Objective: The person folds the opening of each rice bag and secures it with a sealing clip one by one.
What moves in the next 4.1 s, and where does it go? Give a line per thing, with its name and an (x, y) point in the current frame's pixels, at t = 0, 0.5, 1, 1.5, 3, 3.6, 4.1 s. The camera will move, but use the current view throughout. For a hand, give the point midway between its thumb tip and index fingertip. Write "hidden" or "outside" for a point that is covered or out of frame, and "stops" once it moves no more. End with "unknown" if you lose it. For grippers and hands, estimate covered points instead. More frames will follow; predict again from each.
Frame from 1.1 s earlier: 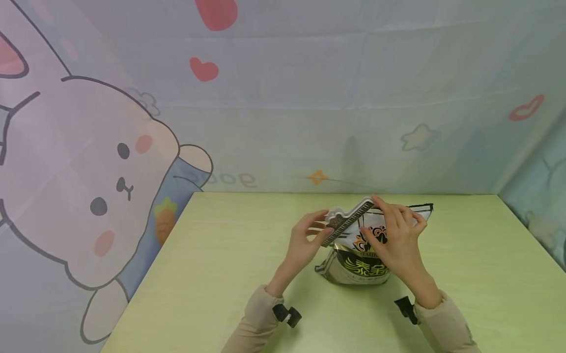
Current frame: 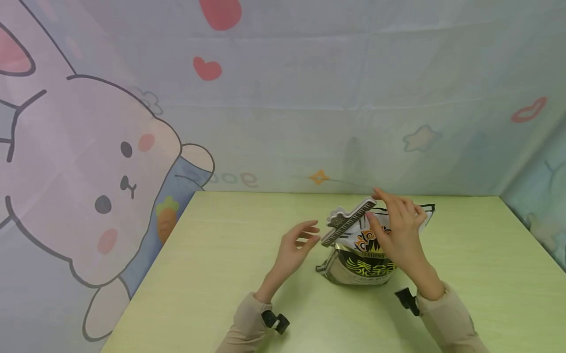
left hand: (314, 226) (316, 231) (325, 229) stops
right hand: (363, 200) (359, 197) (361, 191) (359, 189) (359, 189) (359, 189) (365, 193)

